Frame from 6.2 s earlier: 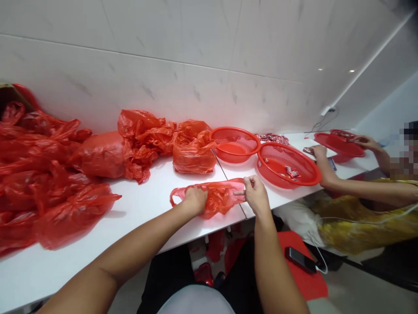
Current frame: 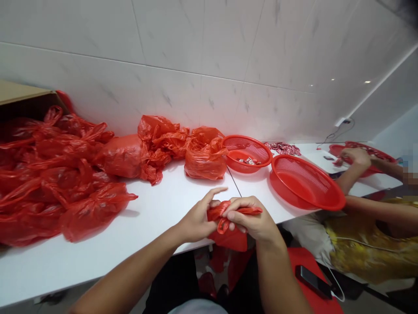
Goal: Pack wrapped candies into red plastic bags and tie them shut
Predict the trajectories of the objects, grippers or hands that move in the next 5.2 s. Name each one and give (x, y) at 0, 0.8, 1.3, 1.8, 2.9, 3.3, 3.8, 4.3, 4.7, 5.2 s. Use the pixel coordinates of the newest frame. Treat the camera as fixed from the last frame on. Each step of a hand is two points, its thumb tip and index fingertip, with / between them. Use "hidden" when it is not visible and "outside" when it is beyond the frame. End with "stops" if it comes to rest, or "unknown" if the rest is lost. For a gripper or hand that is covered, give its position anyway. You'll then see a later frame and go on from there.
small red plastic bag: (227, 229) (205, 218) (207, 219) hidden hidden hidden hidden hidden hidden hidden
thin red plastic bag: hidden hidden hidden hidden (136, 163) (144, 224) (208, 216) (232, 207) (228, 209) (217, 212)
large filled red plastic bag: (122, 156) (122, 156) (122, 156) (122, 156) (126, 178) (128, 192) (139, 203) (129, 172) (126, 169) (126, 169)
left hand: (230, 227)/(227, 191) (178, 195)/(178, 201) (201, 212)/(211, 195) unknown
right hand: (227, 210)/(223, 214) (238, 204)/(233, 209) (224, 204)/(221, 203) (234, 209)/(234, 214) (233, 214)/(231, 214) (218, 227)/(224, 205) (237, 197)/(230, 199) (270, 197)/(268, 197) (260, 207)/(254, 206) (263, 216)/(257, 210)

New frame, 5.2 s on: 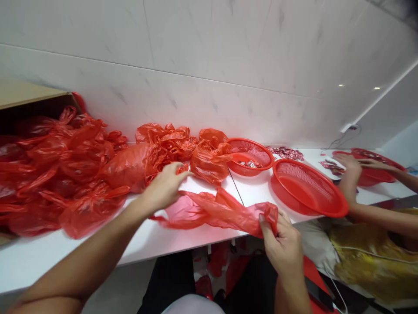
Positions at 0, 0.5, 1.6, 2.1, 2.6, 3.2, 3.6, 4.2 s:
thin red plastic bag: (216, 212) (227, 221) (223, 205) (221, 209) (223, 210) (217, 218) (217, 214) (219, 213)
small red plastic colander: (250, 157) (250, 157) (248, 156) (250, 152) (258, 131) (231, 162) (229, 162) (258, 144)
batch of wrapped candies: (250, 164) (250, 164) (247, 163) (252, 159) (259, 154) (220, 190) (209, 207) (212, 209)
left hand: (183, 188)/(193, 174) (203, 216)/(211, 210) (204, 221)/(208, 201) (201, 223)/(206, 204) (201, 225)/(207, 204) (203, 221)/(207, 189) (204, 218)/(207, 187) (207, 222)/(210, 195)
right hand: (261, 218)/(255, 212) (276, 211)/(264, 217) (257, 169)/(257, 171) (258, 157)/(255, 159) (271, 174)/(277, 176) (253, 197)/(254, 195) (258, 191)/(261, 188) (261, 149)/(260, 149)

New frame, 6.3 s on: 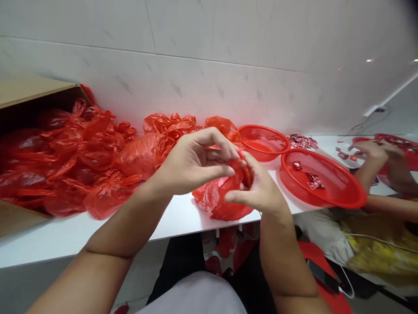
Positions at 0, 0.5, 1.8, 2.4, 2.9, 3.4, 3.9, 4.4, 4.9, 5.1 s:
thin red plastic bag: (221, 197) (223, 198) (208, 175) (244, 172) (234, 175) (238, 173) (252, 170) (226, 190) (205, 228) (214, 207)
left hand: (239, 176)/(227, 163) (229, 172)/(230, 169) (225, 161)/(220, 161) (222, 204)/(223, 164) (225, 208)/(225, 204) (227, 214)/(229, 209) (238, 221)/(250, 224) (234, 214)/(250, 206) (220, 196)/(221, 213) (210, 178)/(221, 175)
right hand: (224, 191)/(228, 153) (233, 165)/(228, 178) (204, 213)/(220, 168) (229, 186)/(234, 182) (217, 196)/(217, 189) (215, 193)/(212, 196) (235, 187)/(232, 195) (235, 221)/(228, 222) (248, 211)/(238, 213) (236, 211)/(231, 212)

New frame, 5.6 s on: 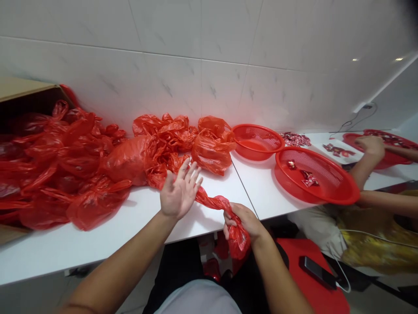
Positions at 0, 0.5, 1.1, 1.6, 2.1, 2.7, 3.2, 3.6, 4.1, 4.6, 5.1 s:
thin red plastic bag: (232, 227) (229, 232) (208, 203) (217, 207) (227, 209) (211, 213) (222, 227) (220, 218) (213, 209) (197, 231) (213, 223)
left hand: (180, 173)/(196, 161) (224, 228)/(211, 234) (192, 183)/(195, 180) (212, 181)/(216, 196) (208, 212)/(201, 218) (202, 177)/(210, 183) (198, 179)/(216, 206) (210, 187)/(224, 197) (226, 229)/(224, 202) (188, 239)/(208, 229) (215, 241)/(220, 229)
right hand: (229, 203)/(230, 218) (221, 221)/(224, 233) (219, 205)/(224, 216) (211, 214)/(215, 221) (231, 206)/(230, 215) (212, 221)/(214, 226) (225, 218)/(210, 214) (220, 207)/(209, 204) (216, 199)/(207, 197) (224, 212)/(221, 215) (226, 202)/(224, 205)

